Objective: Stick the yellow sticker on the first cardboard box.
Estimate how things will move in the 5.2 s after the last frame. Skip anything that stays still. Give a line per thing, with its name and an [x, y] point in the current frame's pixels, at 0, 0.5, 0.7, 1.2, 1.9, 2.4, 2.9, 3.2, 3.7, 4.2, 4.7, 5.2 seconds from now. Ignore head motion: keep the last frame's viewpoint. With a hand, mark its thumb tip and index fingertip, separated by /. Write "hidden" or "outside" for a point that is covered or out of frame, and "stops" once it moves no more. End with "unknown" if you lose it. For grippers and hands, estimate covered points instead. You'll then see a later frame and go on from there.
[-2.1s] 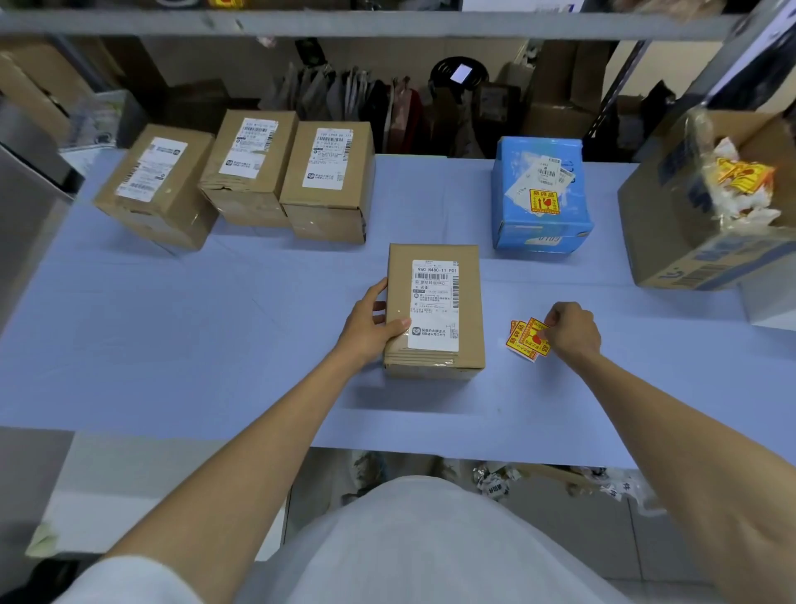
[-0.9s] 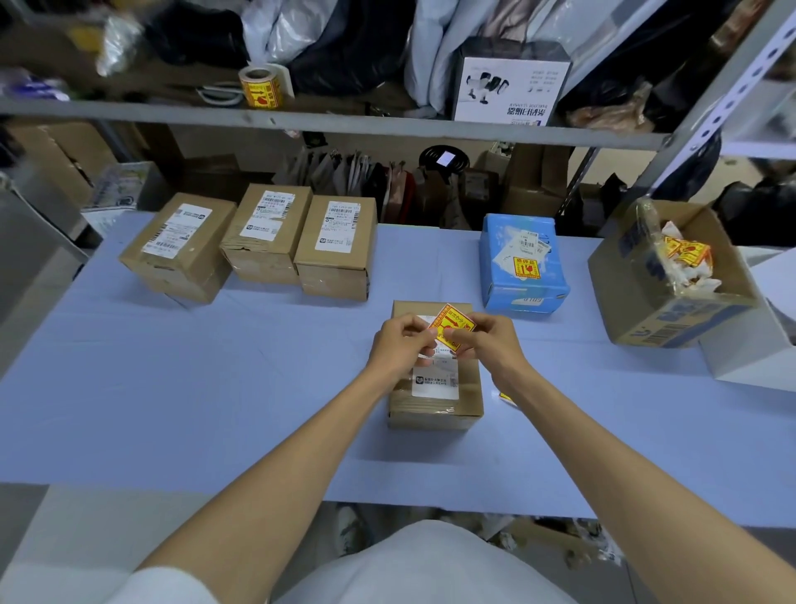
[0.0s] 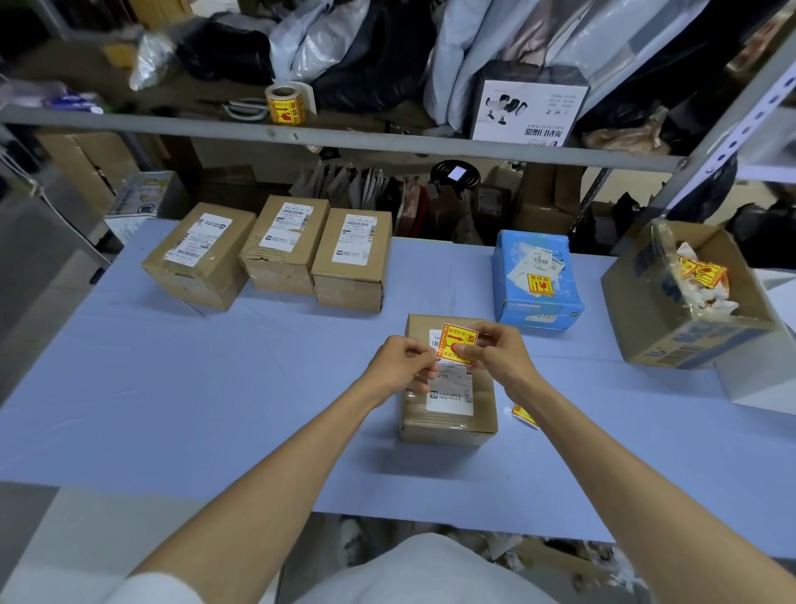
yellow and red sticker: [458, 344] [444, 345] [443, 343] [445, 343] [447, 338] [448, 326] [455, 325] [459, 331] [465, 342] [455, 325] [461, 334] [446, 343]
white sticker backing paper: hidden hidden hidden hidden hidden [439, 329] [425, 330] [418, 339] [446, 342] [437, 336] [428, 331] [420, 326]
left hand: [435, 354]/[437, 355] [438, 343]/[442, 349] [437, 340]/[442, 345] [438, 337]/[442, 342] [440, 328]/[444, 338] [438, 309]/[441, 325] [420, 318]/[419, 322] [412, 334]/[410, 326] [471, 344]/[456, 339] [444, 329]/[445, 330] [431, 327]/[418, 323] [445, 328]/[442, 330]
right hand: [454, 347]/[461, 338] [448, 346]/[448, 344] [451, 345]/[443, 344] [444, 341]/[439, 340] [448, 333]/[443, 341] [458, 324]/[451, 333] [475, 322]/[470, 328] [481, 328]/[474, 332] [474, 334]/[467, 341] [484, 330]/[481, 332] [474, 335]/[476, 336] [461, 337]/[471, 313]

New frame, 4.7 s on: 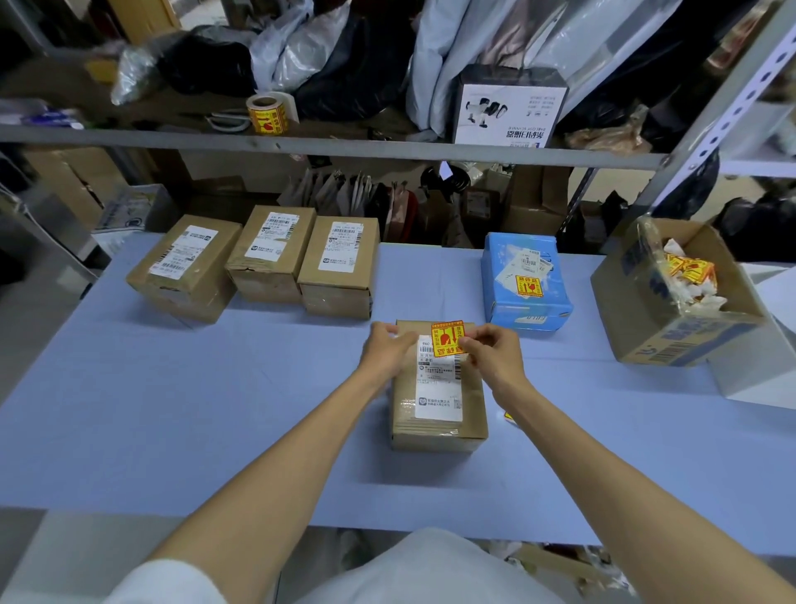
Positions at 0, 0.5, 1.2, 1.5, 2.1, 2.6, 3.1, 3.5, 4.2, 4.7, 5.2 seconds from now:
yellow and red sticker: [448, 339] [433, 349] [447, 353] [437, 365] [437, 390] stops
white sticker backing paper: [414, 337] [405, 332] [392, 348] hidden hidden hidden hidden hidden hidden [419, 365] [438, 340]
left hand: [417, 333]/[404, 329] [430, 334]/[428, 336] [419, 347]/[415, 337] [426, 358]/[422, 360] [422, 386]/[421, 388] [421, 390]/[418, 390] [427, 391]/[407, 376] [436, 395]/[423, 356] [430, 406]/[421, 352] [427, 368]/[434, 354] [444, 332]/[452, 345]
right hand: [460, 340]/[463, 341] [447, 343]/[456, 318] [450, 352]/[473, 339] [442, 366]/[455, 357] [440, 394]/[460, 380] [441, 393]/[457, 380] [434, 384]/[457, 362] [439, 396]/[444, 368] [444, 395]/[443, 378] [424, 369]/[418, 349] [446, 336]/[435, 332]

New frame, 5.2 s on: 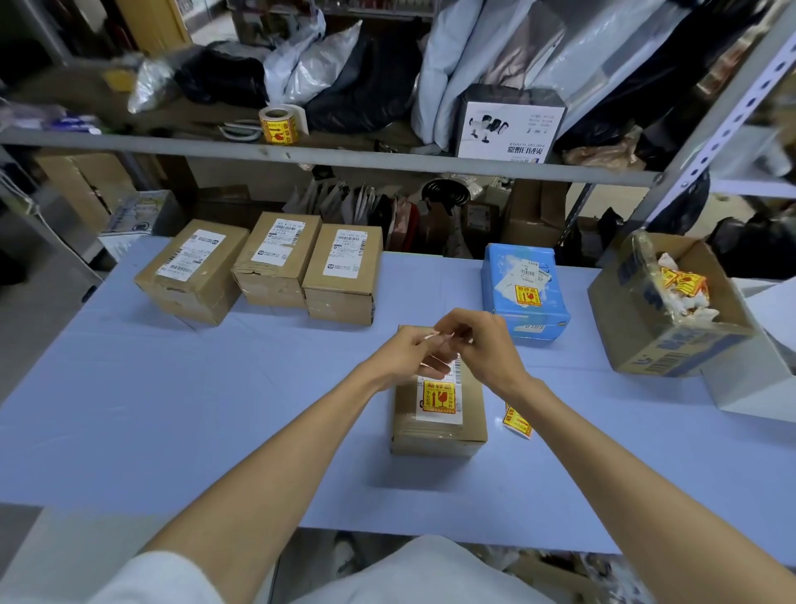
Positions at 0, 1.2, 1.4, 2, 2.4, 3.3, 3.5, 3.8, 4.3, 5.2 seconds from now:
cardboard box with white shipping label: [439, 392] [439, 392] [439, 392] [439, 392] [439, 392] [439, 392] [439, 392] [439, 392] [437, 387] [445, 303]
yellow and red sticker: [438, 397] [438, 397] [438, 397] [438, 397] [438, 397] [438, 397] [438, 397] [438, 397] [438, 397] [447, 302]
white sticker backing paper: [440, 342] [509, 310] [530, 299] [649, 273] hidden hidden hidden hidden hidden hidden
left hand: [445, 335]/[453, 348] [508, 309]/[507, 309] [528, 301]/[530, 298] [628, 276]/[643, 278] [667, 252]/[674, 251] [487, 271]/[489, 263] [439, 304]/[437, 294] [427, 352]/[401, 316] [430, 398]/[400, 346] [440, 313]/[409, 271]
right hand: [448, 339]/[437, 335] [511, 307]/[511, 305] [534, 296]/[534, 299] [657, 273]/[663, 276] [728, 271]/[730, 268] [536, 271]/[538, 265] [493, 298]/[493, 284] [471, 338]/[478, 318] [455, 388]/[475, 351] [457, 311]/[473, 289]

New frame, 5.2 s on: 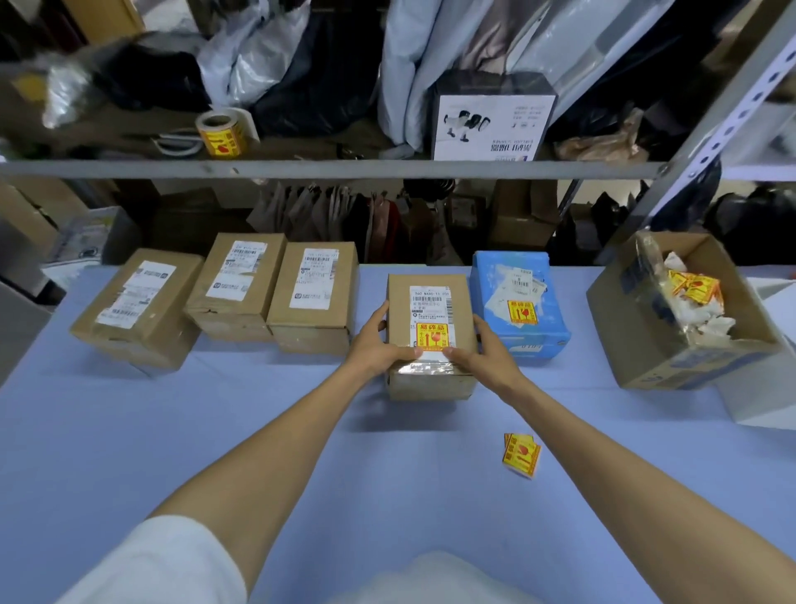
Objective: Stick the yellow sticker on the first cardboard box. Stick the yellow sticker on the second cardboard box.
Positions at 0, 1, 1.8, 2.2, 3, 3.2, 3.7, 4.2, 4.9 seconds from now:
cardboard box with white shipping label: [430, 334] [428, 296] stops
cardboard box with white shipping label: [315, 295] [315, 295] [315, 295] [317, 296] [330, 297] [328, 309] [340, 385] [410, 422] [420, 433]
yellow and red sticker: [432, 336] [427, 301] stops
left hand: [424, 353]/[387, 301] [415, 312]/[392, 269] [334, 313]/[333, 293] [291, 298]/[283, 281] [309, 306]/[290, 277] [304, 326]/[282, 292] [320, 417]/[294, 381] [387, 454]/[361, 402] [398, 469]/[370, 399]
right hand: [444, 349]/[460, 318] [439, 309]/[452, 286] [420, 321]/[420, 287] [350, 308]/[363, 279] [329, 310]/[350, 279] [328, 324]/[349, 290] [345, 408]/[365, 359] [420, 447]/[441, 399] [437, 464]/[457, 398]

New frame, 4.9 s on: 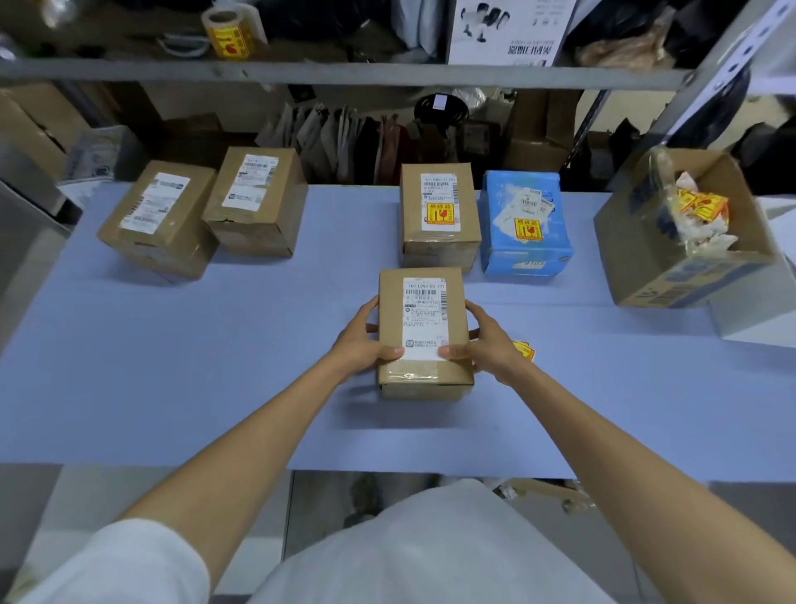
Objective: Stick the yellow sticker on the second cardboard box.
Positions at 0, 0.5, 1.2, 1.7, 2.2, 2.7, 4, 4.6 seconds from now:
yellow and red sticker: [524, 351] [524, 351] [521, 350] [438, 287] [436, 288] [430, 293] [421, 300] [422, 301]
left hand: [404, 354]/[379, 298] [409, 341]/[382, 300] [406, 340]/[381, 300] [432, 277]/[425, 273] [400, 282]/[399, 287] [410, 287]/[408, 292] [417, 289]/[422, 297] [422, 293]/[425, 300]
right hand: [439, 352]/[460, 300] [513, 358]/[521, 340] [538, 336]/[536, 337] [443, 285]/[444, 282] [439, 280]/[440, 279] [432, 285]/[431, 282] [425, 287]/[422, 290] [427, 292]/[422, 292]

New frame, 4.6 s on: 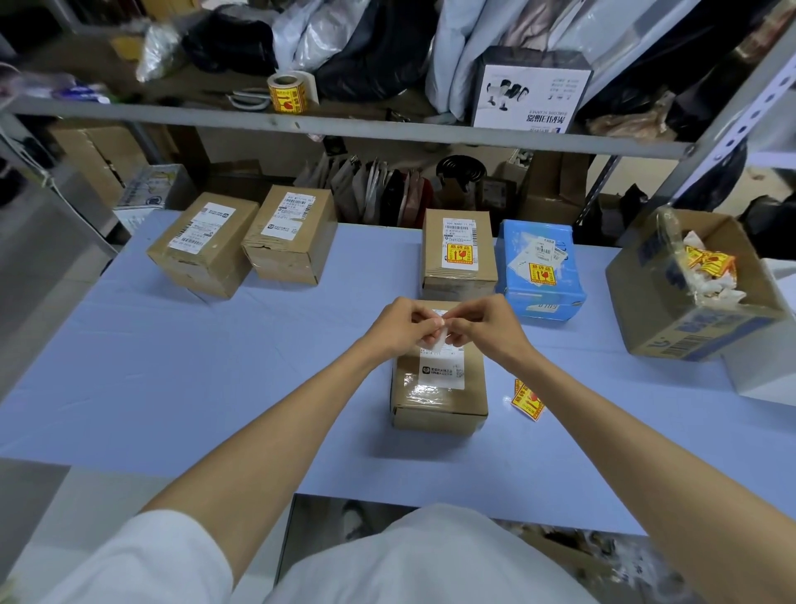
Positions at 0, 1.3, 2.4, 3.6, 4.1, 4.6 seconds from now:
yellow and red sticker: [442, 328] [445, 319] [448, 311] [444, 314] [448, 316] [445, 341]
left hand: [441, 321]/[444, 328] [448, 298]/[439, 314] [405, 300]/[414, 309] [435, 309]/[430, 311] [439, 313]/[432, 315] [435, 344]/[428, 343]
right hand: [447, 320]/[441, 320] [447, 306]/[443, 315] [470, 312]/[460, 314] [469, 310]/[468, 316] [463, 311]/[463, 315] [459, 342]/[463, 343]

